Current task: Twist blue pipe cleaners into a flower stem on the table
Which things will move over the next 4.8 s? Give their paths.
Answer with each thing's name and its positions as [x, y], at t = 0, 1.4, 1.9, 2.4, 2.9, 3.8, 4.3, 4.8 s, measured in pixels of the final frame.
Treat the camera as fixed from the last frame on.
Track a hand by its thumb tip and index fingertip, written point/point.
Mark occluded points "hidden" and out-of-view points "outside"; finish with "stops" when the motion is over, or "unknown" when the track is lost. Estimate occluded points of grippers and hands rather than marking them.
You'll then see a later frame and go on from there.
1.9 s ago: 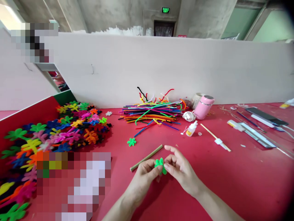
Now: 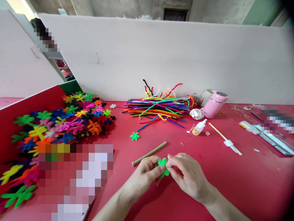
green pipe cleaner flower: [164, 167] [164, 161] [165, 163] [165, 163] [166, 159] [165, 165] [164, 164] [165, 174]
left hand: [167, 166]/[166, 173] [165, 162]/[170, 166] [167, 164]/[169, 170] [166, 164]/[170, 168] [164, 162]/[168, 162] [168, 167]/[168, 175] [163, 174]/[165, 181] [169, 174]/[169, 179]
right hand: [172, 167]/[166, 156] [171, 155]/[169, 143] [170, 159]/[170, 141] [174, 151]/[170, 140] [172, 154]/[173, 140] [172, 166]/[166, 148] [167, 162]/[165, 149] [171, 172]/[165, 153]

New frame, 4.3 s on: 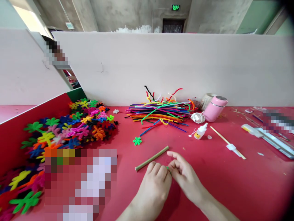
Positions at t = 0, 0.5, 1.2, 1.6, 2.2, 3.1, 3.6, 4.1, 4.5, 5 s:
green pipe cleaner flower: [168, 168] [169, 179] [167, 170] [171, 174] [170, 169] [173, 175] [174, 170] [173, 175] [174, 171] [174, 167]
left hand: [167, 179]/[169, 186] [173, 178]/[173, 183] [170, 170]/[168, 173] [173, 172]/[174, 180] [170, 167]/[169, 176] [170, 170]/[171, 179] [173, 171]/[172, 180] [174, 175]/[169, 184] [169, 167]/[171, 179] [172, 175]/[178, 173]
right hand: [170, 167]/[168, 154] [175, 176]/[168, 157] [173, 157]/[169, 150] [172, 164]/[170, 151] [173, 167]/[170, 152] [177, 172]/[171, 152] [177, 167]/[172, 149] [174, 174]/[170, 154] [177, 168]/[173, 150] [177, 165]/[175, 150]

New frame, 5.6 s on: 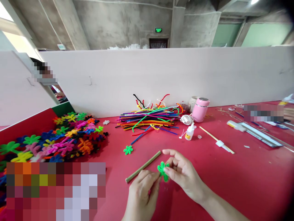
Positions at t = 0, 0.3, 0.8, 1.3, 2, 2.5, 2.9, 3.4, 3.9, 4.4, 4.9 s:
green pipe cleaner flower: [164, 171] [163, 170] [165, 176] [170, 181] [171, 182] [167, 180] [157, 170] [162, 177] [160, 177] [161, 181] [162, 181]
left hand: [158, 180]/[164, 181] [160, 180]/[165, 180] [162, 175]/[163, 184] [166, 184]/[171, 188] [166, 185]/[172, 186] [169, 181]/[169, 188] [158, 172]/[161, 178] [165, 176]/[166, 183] [161, 176]/[162, 181] [162, 179]/[165, 184] [163, 179]/[165, 186]
right hand: [165, 168]/[164, 153] [165, 167]/[164, 152] [166, 166]/[162, 152] [166, 168]/[161, 156] [166, 169]/[161, 157] [166, 165]/[162, 156] [167, 169]/[162, 155] [166, 172]/[161, 158] [166, 175]/[162, 156] [166, 176]/[162, 158] [166, 177]/[161, 161]

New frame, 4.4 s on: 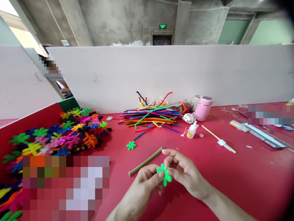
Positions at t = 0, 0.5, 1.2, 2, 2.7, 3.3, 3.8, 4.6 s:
green pipe cleaner flower: [164, 174] [165, 175] [161, 167] [160, 173] [160, 173] [163, 165] [166, 170] [170, 173]
left hand: [165, 173]/[167, 178] [165, 172]/[167, 179] [164, 168]/[165, 175] [160, 168]/[162, 174] [161, 168]/[163, 174] [163, 166]/[166, 174] [166, 170]/[168, 177] [165, 175]/[170, 178]
right hand: [169, 170]/[164, 153] [169, 170]/[164, 155] [168, 164]/[164, 151] [167, 173]/[162, 157] [167, 171]/[162, 157] [168, 164]/[164, 150] [168, 165]/[163, 151] [170, 166]/[164, 153]

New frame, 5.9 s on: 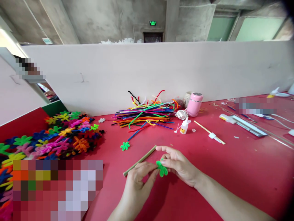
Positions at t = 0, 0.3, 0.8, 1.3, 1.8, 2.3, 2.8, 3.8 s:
green pipe cleaner flower: [162, 168] [154, 162] [158, 168] [157, 168] [159, 172] [157, 173] [156, 172] [156, 169]
left hand: [158, 171]/[163, 170] [158, 165]/[160, 168] [160, 169]/[158, 177] [157, 168]/[155, 175] [155, 171]/[157, 179] [156, 165]/[157, 177] [158, 167]/[158, 177] [157, 167]/[159, 173]
right hand: [161, 161]/[157, 149] [161, 161]/[158, 146] [158, 165]/[155, 153] [158, 163]/[155, 152] [160, 167]/[156, 154] [157, 169]/[155, 153] [159, 167]/[154, 152] [161, 166]/[155, 147]

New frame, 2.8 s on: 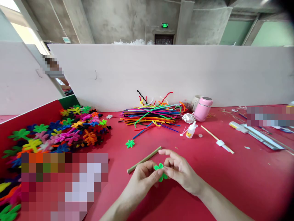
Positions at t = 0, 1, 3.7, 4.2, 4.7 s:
left hand: [163, 168]/[162, 177] [162, 168]/[163, 174] [152, 167]/[156, 170] [152, 168]/[157, 170] [155, 171]/[156, 155]

